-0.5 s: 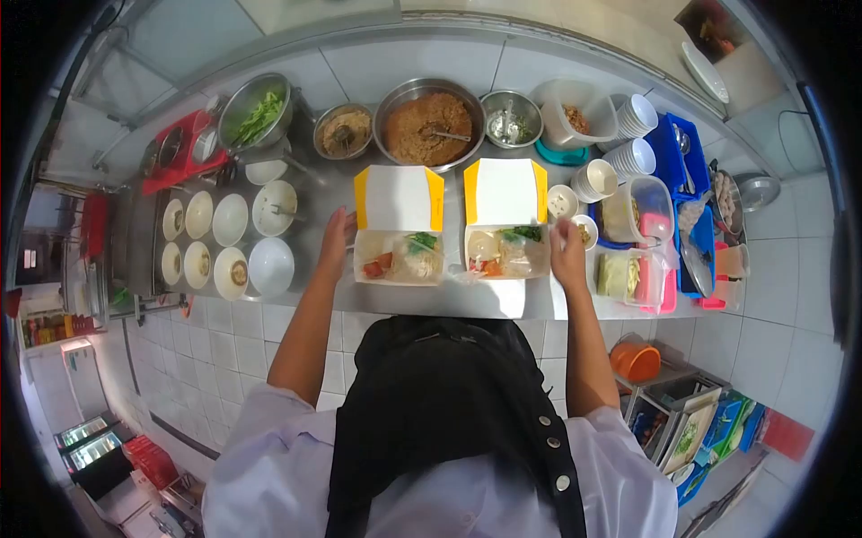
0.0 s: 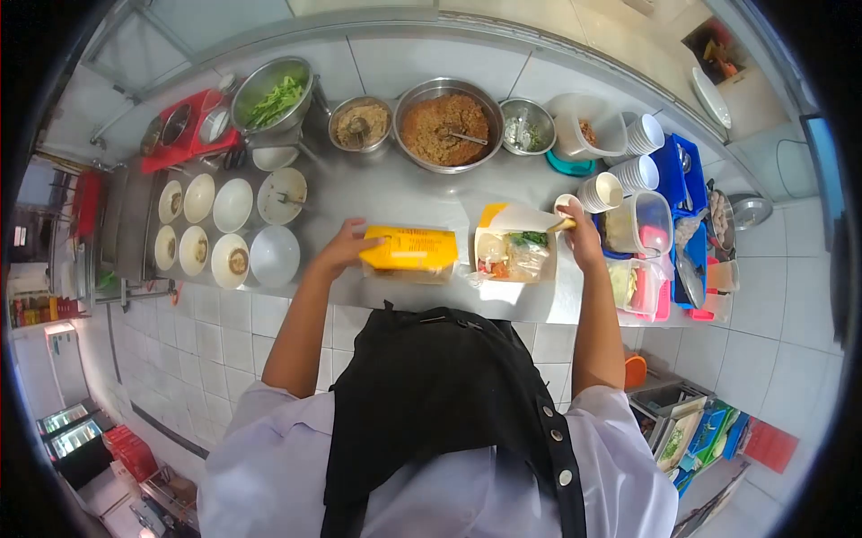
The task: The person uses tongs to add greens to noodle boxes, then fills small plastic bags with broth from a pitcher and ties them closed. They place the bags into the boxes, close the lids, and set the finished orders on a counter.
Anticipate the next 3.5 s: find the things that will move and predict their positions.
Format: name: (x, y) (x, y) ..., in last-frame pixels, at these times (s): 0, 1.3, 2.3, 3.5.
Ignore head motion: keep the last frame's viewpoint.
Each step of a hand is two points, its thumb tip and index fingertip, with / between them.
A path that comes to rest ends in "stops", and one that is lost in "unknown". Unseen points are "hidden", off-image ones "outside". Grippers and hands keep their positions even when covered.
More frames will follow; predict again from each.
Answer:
yellow noodle box: (409, 254) (423, 253) (614, 68) (621, 49)
yellow noodle box: (516, 247) (508, 258) (677, 84) (635, 25)
left hand: (380, 233)/(366, 219) (403, 252)/(390, 227) (616, 46)/(604, 40) (604, 7)/outside
right hand: (572, 204)/(556, 211) (538, 245)/(536, 240) (702, 95)/(681, 89) (668, 28)/(648, 30)

